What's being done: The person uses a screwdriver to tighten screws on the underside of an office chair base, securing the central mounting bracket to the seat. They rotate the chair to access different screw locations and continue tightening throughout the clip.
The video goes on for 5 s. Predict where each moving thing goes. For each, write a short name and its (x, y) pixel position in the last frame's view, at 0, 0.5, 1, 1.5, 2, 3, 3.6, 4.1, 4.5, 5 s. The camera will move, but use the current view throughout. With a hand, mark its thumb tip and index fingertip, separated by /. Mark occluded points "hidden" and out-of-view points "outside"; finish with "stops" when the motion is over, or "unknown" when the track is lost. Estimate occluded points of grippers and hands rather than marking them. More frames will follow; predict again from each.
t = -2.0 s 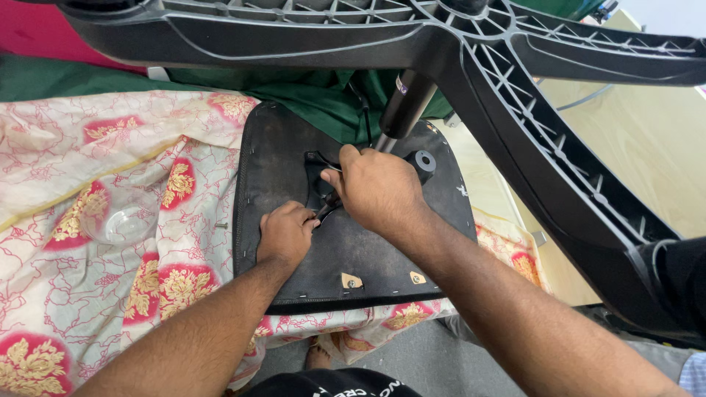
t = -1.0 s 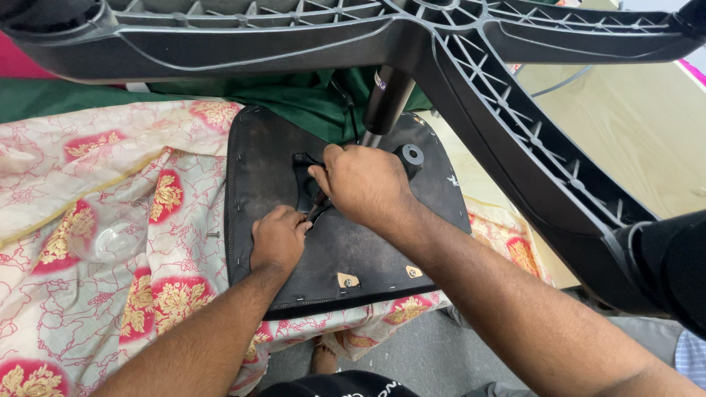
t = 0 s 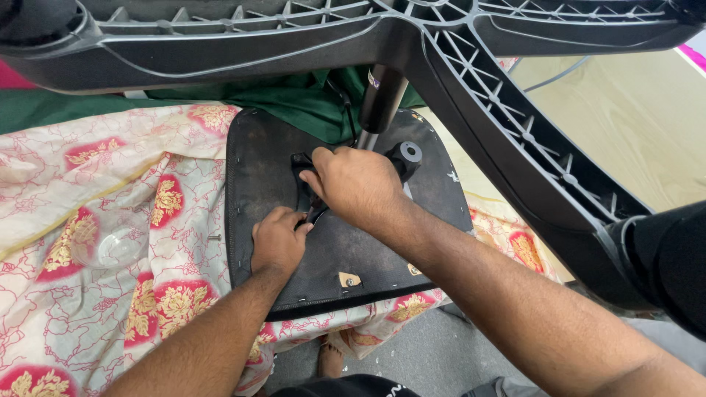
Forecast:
black-handled screwdriver: (318, 203) (318, 197) (311, 191) (315, 185) (321, 195) (314, 200) (344, 239) (339, 243) (346, 251) (342, 253)
small metal screw: (214, 238) (214, 238) (214, 238) (214, 238) (214, 238) (214, 238) (217, 231) (219, 225) (221, 221) (246, 200)
small metal screw: (307, 222) (307, 216) (303, 217) (304, 216) (306, 219) (300, 220) (279, 258) stops
left hand: (310, 226)/(305, 219) (309, 220)/(305, 215) (305, 220)/(303, 217) (309, 217)/(307, 213) (311, 221)/(309, 218) (304, 216)/(303, 213) (203, 235)/(206, 220) (197, 270)/(203, 258) (231, 221)/(226, 216) (255, 198)/(252, 192)
right hand: (313, 182)/(337, 177) (309, 178)/(332, 164) (306, 180)/(310, 161) (319, 184)/(302, 148) (325, 179)/(357, 179) (308, 187)/(334, 178) (365, 240)/(376, 228) (360, 245)/(372, 233) (364, 250)/(374, 237) (365, 260)/(378, 251)

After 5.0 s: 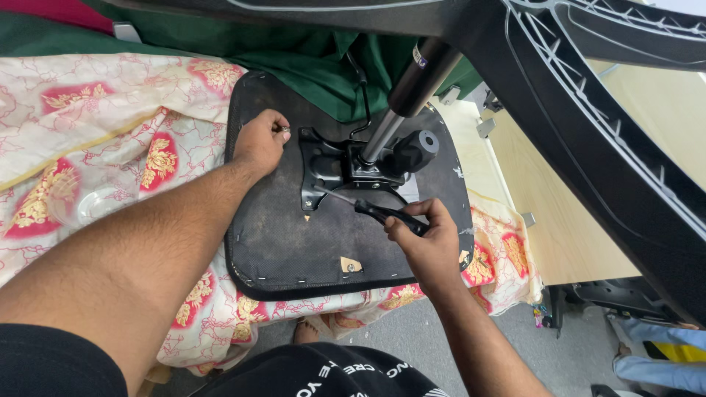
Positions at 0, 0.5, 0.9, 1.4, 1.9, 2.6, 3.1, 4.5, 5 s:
black-handled screwdriver: (368, 208) (401, 223) (442, 168) (401, 173) (396, 167) (390, 170) (395, 167) (396, 180) (399, 182)
black office chair with wheeled base: (382, 136) (382, 136) (382, 136) (409, 115) (394, 110) (388, 120) (398, 120) (399, 133) (405, 134)
small metal screw: (286, 129) (288, 125) (298, 131) (309, 138) (310, 139) (302, 143) (309, 144) (322, 130) (326, 129)
left hand: (288, 132)/(285, 125) (292, 129)/(294, 122) (282, 136)/(283, 124) (299, 152)/(298, 133) (305, 153)/(304, 143) (295, 156)/(291, 141) (300, 157)/(294, 144) (306, 138)/(310, 135) (313, 140)/(314, 135)
right hand: (390, 221)/(405, 215) (426, 248)/(418, 226) (417, 169)/(428, 163) (401, 117)/(404, 123) (391, 110)/(396, 115) (377, 110)/(380, 120) (381, 110)/(385, 120) (388, 122)/(389, 132) (393, 124)/(395, 130)

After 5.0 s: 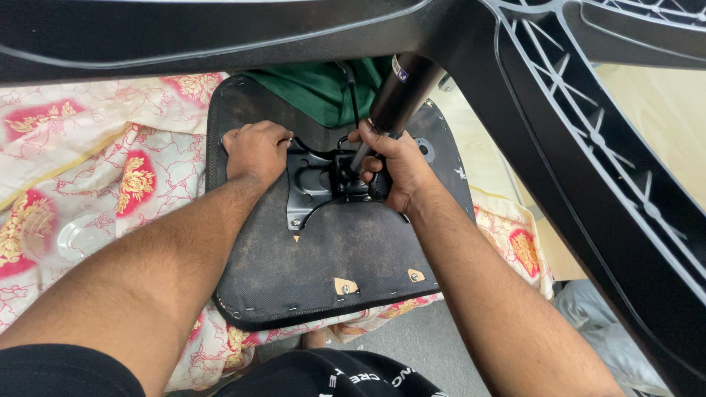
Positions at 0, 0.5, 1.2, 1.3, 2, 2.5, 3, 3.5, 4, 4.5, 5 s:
black-handled screwdriver: (379, 185) (370, 226) (321, 112) (310, 107) (310, 94) (313, 88) (305, 87) (298, 104) (299, 101) (287, 101) (295, 99)
black office chair with wheeled base: (364, 149) (377, 116) stops
right hand: (363, 124)/(369, 127) (365, 246)/(376, 220) (302, 120)/(327, 87) (304, 111)/(324, 71) (311, 74)/(330, 47) (314, 67)/(336, 55) (304, 65)/(326, 53) (295, 52)/(304, 60) (292, 56)/(309, 59) (295, 58)/(296, 71) (299, 69)/(303, 78)

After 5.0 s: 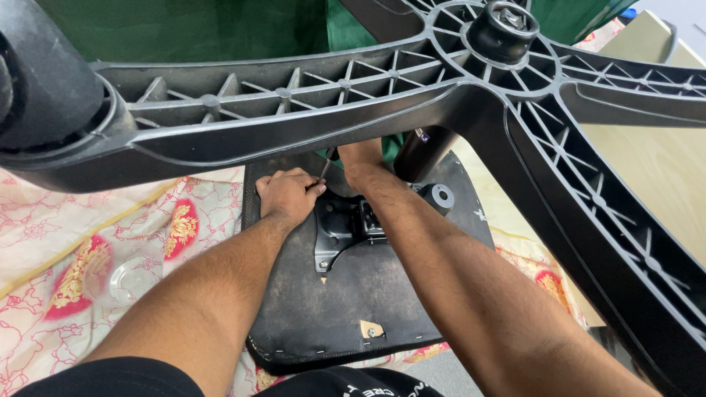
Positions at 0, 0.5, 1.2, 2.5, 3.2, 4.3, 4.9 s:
black-handled screwdriver: (332, 154) (332, 158) (340, 158) (332, 156) (343, 153) (348, 146) (361, 141)
small metal screw: (321, 181) (318, 182) (324, 182) (322, 183) (321, 182) (329, 171) (336, 167)
left hand: (325, 188)/(320, 188) (322, 189)/(316, 187) (325, 188)/(322, 186) (324, 190)/(321, 186) (326, 189)/(322, 181) (332, 179)/(328, 172) (336, 174)/(335, 167)
right hand: (341, 131)/(343, 137) (346, 130)/(350, 131) (356, 149)/(362, 146) (354, 130)/(361, 126) (351, 117)/(348, 122) (360, 101)/(361, 99) (390, 100)/(381, 91)

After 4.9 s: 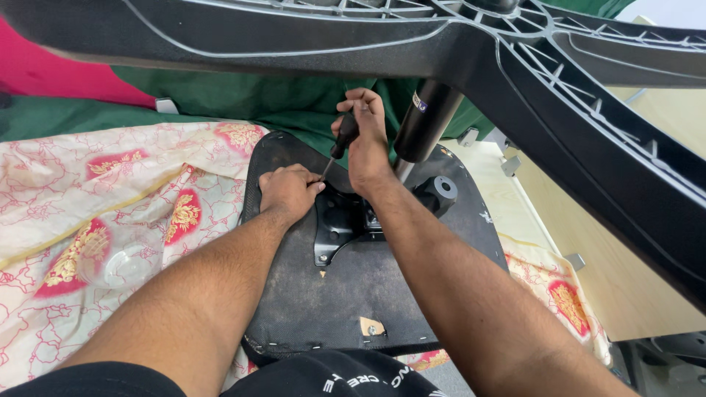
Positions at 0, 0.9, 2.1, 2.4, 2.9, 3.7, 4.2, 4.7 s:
black-handled screwdriver: (341, 143) (334, 139) (326, 146) (328, 148) (325, 151) (321, 155) stops
small metal screw: (321, 179) (322, 170) (311, 181) (315, 186) stops
left hand: (323, 185)/(320, 180) (325, 175)/(322, 171) (312, 186)/(310, 181) (316, 191)/(315, 187) (315, 195)/(313, 191) stops
right hand: (360, 100)/(349, 95) (338, 102)/(345, 98) (330, 100)/(340, 102) (336, 115)/(332, 109) (334, 119)/(330, 111) (314, 109)/(330, 106) (311, 115)/(326, 109) (311, 105)/(322, 103)

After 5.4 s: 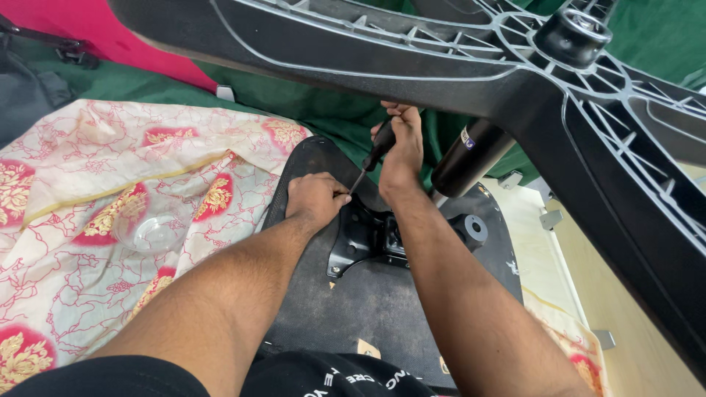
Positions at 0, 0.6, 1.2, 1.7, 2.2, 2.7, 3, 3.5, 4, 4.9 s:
black-handled screwdriver: (373, 158) (371, 163) (370, 157) (357, 146) (367, 168) (382, 194) (394, 248) (387, 253) (379, 257) (379, 257)
black office chair with wheeled base: (437, 200) (437, 200) (437, 200) (437, 200) (437, 200) (437, 200) (453, 222) (453, 216) (398, 175) (382, 173)
left hand: (347, 198)/(344, 193) (349, 199)/(348, 194) (350, 196)/(346, 191) (347, 191)/(343, 188) (348, 204)/(349, 187) (359, 236)/(347, 195) (374, 256)/(358, 213) (381, 237)/(357, 215) (362, 225)/(332, 201) (369, 234)/(331, 209)
right hand: (393, 117)/(387, 106) (387, 129)/(386, 120) (387, 125)/(379, 109) (360, 137)/(362, 109) (366, 143)/(387, 117) (376, 207)/(405, 193) (403, 288)/(415, 270) (418, 312)/(420, 283) (522, 243)/(525, 217) (504, 218)/(500, 200)

